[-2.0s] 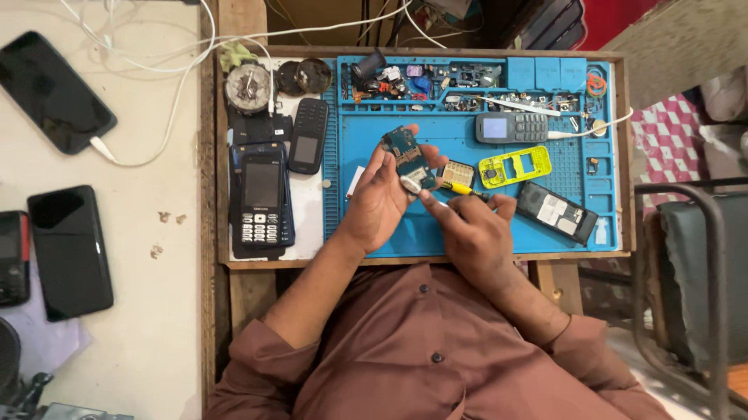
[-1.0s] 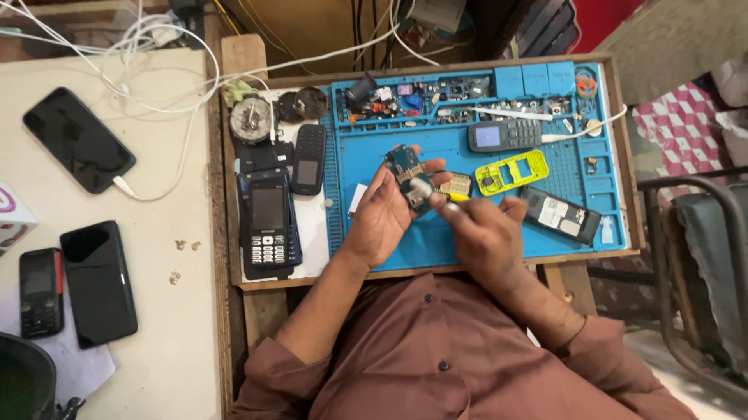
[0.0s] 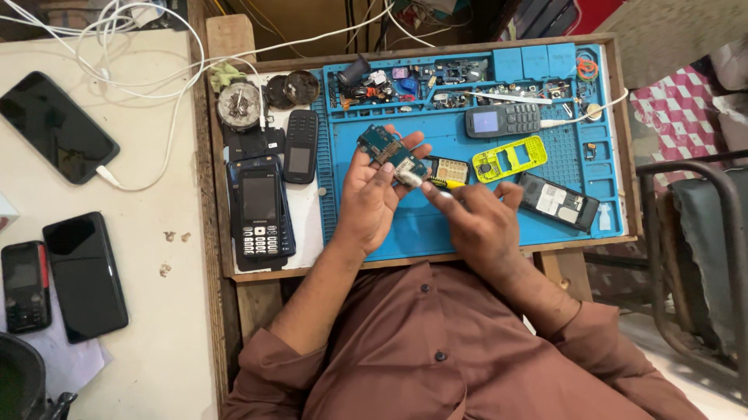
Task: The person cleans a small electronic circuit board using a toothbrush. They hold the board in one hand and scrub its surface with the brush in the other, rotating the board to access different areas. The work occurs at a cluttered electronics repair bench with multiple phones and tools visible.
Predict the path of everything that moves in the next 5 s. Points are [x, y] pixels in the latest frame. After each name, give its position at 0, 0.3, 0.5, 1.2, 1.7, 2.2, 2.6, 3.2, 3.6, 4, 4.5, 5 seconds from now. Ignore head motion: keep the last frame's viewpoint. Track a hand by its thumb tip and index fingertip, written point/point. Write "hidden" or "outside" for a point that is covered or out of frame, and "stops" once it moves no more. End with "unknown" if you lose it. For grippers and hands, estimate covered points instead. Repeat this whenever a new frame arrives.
green circuit board: [393, 155] [393, 156] [394, 156] [386, 155] [384, 152] [376, 151] [378, 150] [379, 153] [383, 155] [392, 161] [397, 160] [403, 157]
white toothbrush: [425, 186] [431, 182] [437, 178] [435, 179] [430, 182] [435, 180] [422, 189] [436, 173] [432, 179] [438, 172] [429, 179] [424, 185]
left hand: [390, 162]/[392, 130] [391, 161]/[391, 130] [394, 163]/[393, 131] [385, 160]/[385, 132] [384, 159]/[383, 131] [379, 157]/[376, 132] [379, 156]/[378, 134] [381, 158]/[380, 136] [386, 161]/[389, 134] [394, 166]/[393, 134] [401, 168]/[399, 136] [388, 162]/[402, 135]
right hand: [453, 203]/[426, 186] [456, 199]/[431, 183] [455, 194]/[437, 178] [453, 197]/[436, 180] [453, 199]/[431, 183] [454, 196]/[434, 180] [450, 203]/[422, 190] [453, 193]/[436, 178] [455, 195]/[432, 179] [451, 192]/[438, 174] [449, 194]/[430, 179] [449, 198]/[423, 183]

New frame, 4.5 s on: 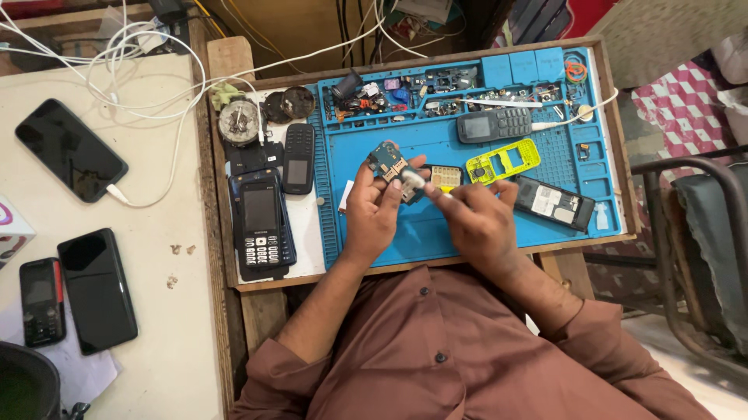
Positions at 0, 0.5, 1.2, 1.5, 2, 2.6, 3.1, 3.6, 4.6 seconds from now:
green circuit board: [395, 170] [400, 167] [403, 177] [410, 183] [415, 184] [417, 184] [415, 185] stops
white toothbrush: [427, 188] [422, 193] [436, 177] [436, 176] [440, 175] [431, 183] [437, 177] stops
left hand: [399, 178]/[396, 147] [385, 173]/[398, 146] [397, 183]/[399, 148] [406, 187]/[413, 157] [412, 187]/[419, 157] [412, 185]/[421, 167] [412, 185]/[417, 168] [412, 184]/[415, 162] [411, 184]/[412, 157]
right hand: [447, 201]/[427, 188] [446, 206]/[421, 192] [452, 195]/[438, 178] [449, 196]/[434, 178] [456, 194]/[439, 175] [453, 201]/[433, 185] [452, 195]/[437, 177] stops

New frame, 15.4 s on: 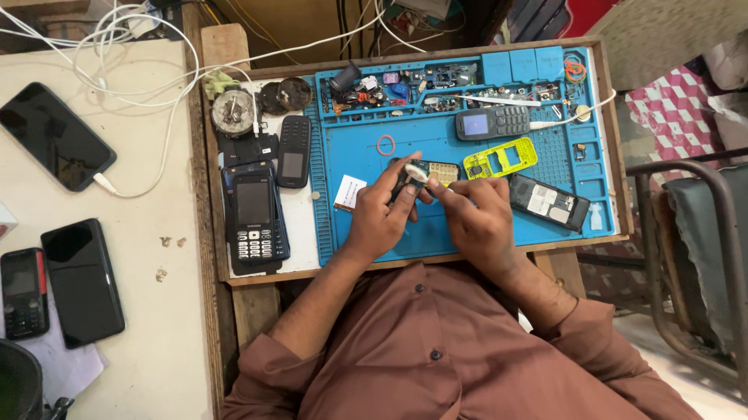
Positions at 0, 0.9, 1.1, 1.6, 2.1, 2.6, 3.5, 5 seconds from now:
white toothbrush: [429, 181] [443, 173] stops
left hand: [413, 186]/[417, 153] [424, 196]/[422, 148] [418, 190]/[417, 146] [411, 183]/[406, 142] [415, 187]/[412, 147] [415, 185]/[411, 146] [415, 185]/[413, 147] [402, 179]/[413, 160]
right hand: [445, 198]/[431, 183] [457, 194]/[447, 171] [453, 201]/[441, 177] [452, 198]/[441, 182] [452, 197]/[440, 180] [456, 197]/[438, 181] [457, 194]/[442, 179] [456, 191]/[444, 176]

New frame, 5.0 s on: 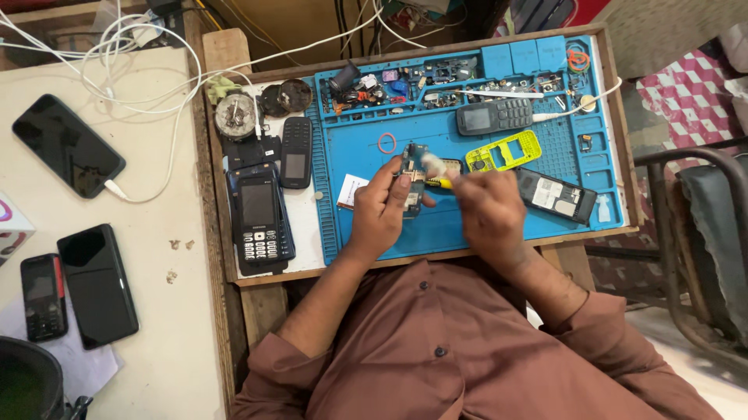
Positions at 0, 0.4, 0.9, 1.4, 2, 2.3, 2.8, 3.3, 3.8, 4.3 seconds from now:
green circuit board: [411, 181] [406, 170] [400, 166] stops
white toothbrush: [445, 174] [429, 179] [422, 188] [420, 189] [421, 186] [419, 190] [418, 194] [420, 193] [424, 187] [429, 182]
left hand: [407, 176]/[417, 157] [397, 170]/[409, 158] [392, 171]/[401, 151] [383, 165]/[393, 148] [387, 165]/[399, 146] [385, 164]/[393, 142] [385, 163]/[398, 146] stops
right hand: [462, 187]/[449, 172] [452, 193]/[432, 181] [448, 204]/[424, 189] [448, 202]/[421, 189] [448, 203]/[422, 187] [445, 204]/[420, 190] [443, 207]/[420, 195] [445, 205]/[422, 195] [446, 201]/[426, 189] [447, 198]/[432, 184]

